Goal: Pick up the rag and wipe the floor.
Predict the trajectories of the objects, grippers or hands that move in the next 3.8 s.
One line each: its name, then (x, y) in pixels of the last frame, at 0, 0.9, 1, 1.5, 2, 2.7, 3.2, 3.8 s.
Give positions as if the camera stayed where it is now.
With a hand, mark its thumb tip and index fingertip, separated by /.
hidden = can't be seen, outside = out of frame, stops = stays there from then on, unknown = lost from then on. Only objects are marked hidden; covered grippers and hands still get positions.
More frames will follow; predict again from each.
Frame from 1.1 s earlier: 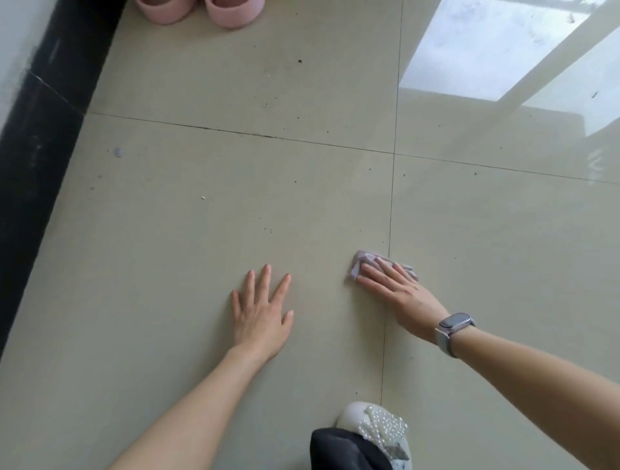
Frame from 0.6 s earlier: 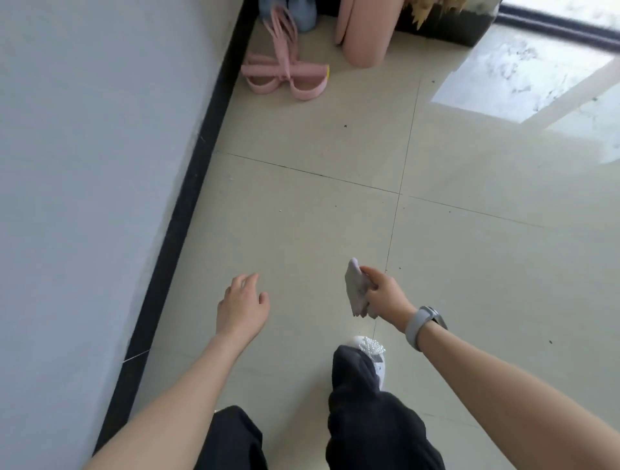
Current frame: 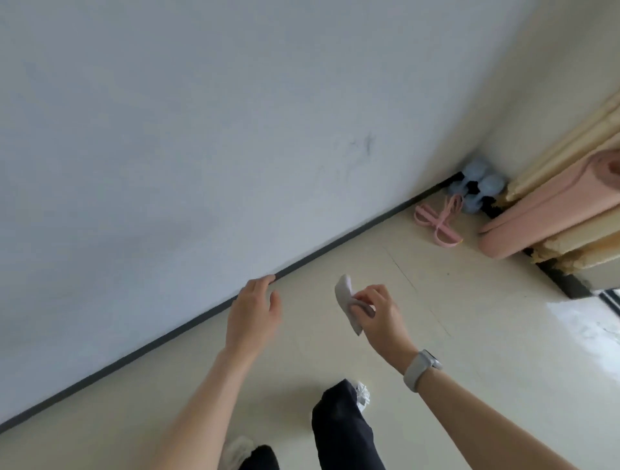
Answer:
small gray rag: (349, 303) outside hidden hidden hidden hidden hidden hidden
right hand: (353, 306)/(353, 304) outside unknown

